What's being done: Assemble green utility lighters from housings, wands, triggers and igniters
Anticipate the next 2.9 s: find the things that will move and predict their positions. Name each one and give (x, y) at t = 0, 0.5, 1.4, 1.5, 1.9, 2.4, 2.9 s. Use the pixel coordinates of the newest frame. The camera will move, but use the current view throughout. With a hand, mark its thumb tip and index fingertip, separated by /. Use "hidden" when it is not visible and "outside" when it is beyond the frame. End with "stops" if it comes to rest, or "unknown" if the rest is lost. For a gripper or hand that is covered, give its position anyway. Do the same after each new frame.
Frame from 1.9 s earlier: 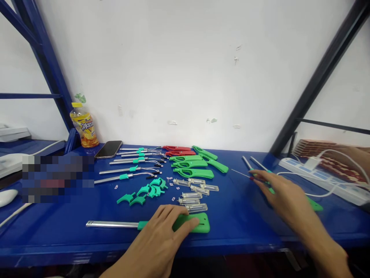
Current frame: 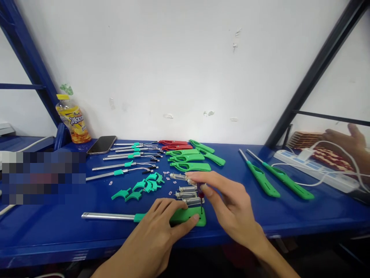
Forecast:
small screwdriver with red and purple handle: (201, 196) (210, 194) (209, 191) (208, 193) (211, 195) (214, 189) (211, 198)
right hand: (203, 187)/(189, 181) (215, 183)/(206, 171) (212, 182)/(203, 173) (212, 184)/(204, 178) (215, 188)/(205, 174) (209, 188)/(203, 166) (212, 192)/(201, 180)

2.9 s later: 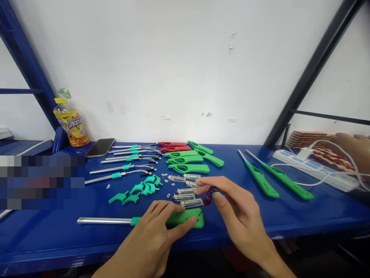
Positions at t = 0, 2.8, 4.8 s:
green utility lighter: (165, 220) (186, 207) (241, 181)
small screwdriver with red and purple handle: (207, 201) (235, 181) (235, 181)
left hand: (160, 232)/(199, 219) (172, 232)/(180, 204) (185, 239)/(196, 216)
right hand: (209, 194)/(198, 182) (179, 251)/(187, 241) (247, 186)/(247, 181)

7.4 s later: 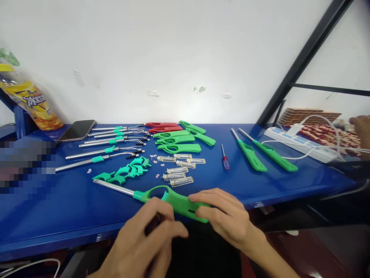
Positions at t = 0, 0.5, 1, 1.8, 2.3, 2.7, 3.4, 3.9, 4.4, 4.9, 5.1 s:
green utility lighter: (166, 201) (163, 195) (158, 192) (160, 192) (160, 192) (160, 192) (160, 192) (160, 192) (164, 196) (162, 199) (161, 199)
right hand: (205, 211)/(195, 216) (205, 190)/(183, 194) (165, 203)/(165, 208) (179, 201)/(177, 209) (167, 198)/(163, 209) (168, 197)/(159, 204) (172, 197)/(171, 200) (177, 186)/(180, 193) (201, 188)/(201, 195) (199, 185)/(198, 191) (200, 190)/(198, 195)

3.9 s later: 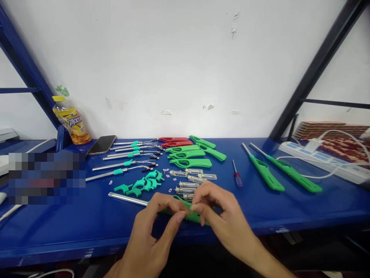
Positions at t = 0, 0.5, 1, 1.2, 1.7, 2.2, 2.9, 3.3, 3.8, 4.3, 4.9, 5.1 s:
green utility lighter: (177, 206) (178, 211) (177, 214) stops
small screwdriver with red and purple handle: (236, 174) (236, 174) (236, 174) (236, 174) (236, 174) (242, 174) (265, 169) (221, 186) (221, 188) stops
left hand: (178, 209)/(180, 214) (192, 218)/(201, 211) (191, 218)/(201, 209) (191, 217)/(201, 209) (189, 217)/(200, 208) (189, 216)/(200, 207) (187, 216)/(198, 207) (189, 217)/(199, 208) stops
right hand: (191, 201)/(194, 208) (214, 205)/(215, 212) (212, 202)/(212, 208) (213, 207)/(211, 212) (235, 186)/(232, 183) (243, 180)/(239, 181) (265, 159)/(260, 167) (221, 170)/(220, 184) (221, 177)/(217, 189) (220, 179)/(217, 191) (222, 178)/(220, 189) (218, 186)/(210, 182)

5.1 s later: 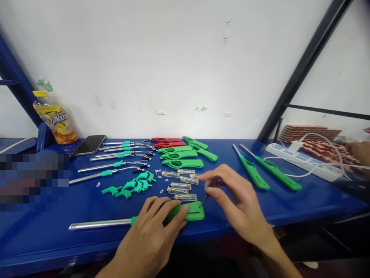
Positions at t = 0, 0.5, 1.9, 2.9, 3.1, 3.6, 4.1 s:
green utility lighter: (165, 215) (165, 216) (165, 215) (167, 218) (166, 218) (173, 225) (259, 163)
small screwdriver with red and purple handle: (210, 190) (209, 189) (206, 193) (238, 173) (226, 174) (228, 181) (228, 181)
left hand: (182, 219)/(191, 208) (182, 218)/(192, 207) (182, 218)/(191, 207) (184, 221)/(192, 211) (183, 221)/(191, 212) (190, 238)/(203, 230) (156, 204)/(171, 196)
right hand: (208, 187)/(201, 183) (207, 186)/(202, 170) (207, 188)/(201, 174) (242, 173)/(239, 171) (229, 179)/(226, 178) (203, 230)/(191, 208) (267, 167)/(262, 163)

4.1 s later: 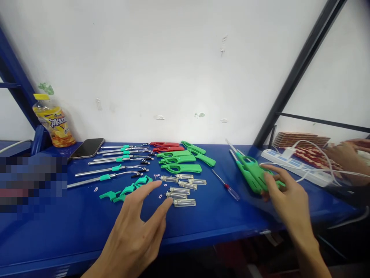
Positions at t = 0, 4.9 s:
green utility lighter: (256, 168) (280, 166)
left hand: (155, 209)/(171, 201) (166, 218)/(181, 211)
right hand: (263, 172)/(258, 168) (276, 176)/(271, 171)

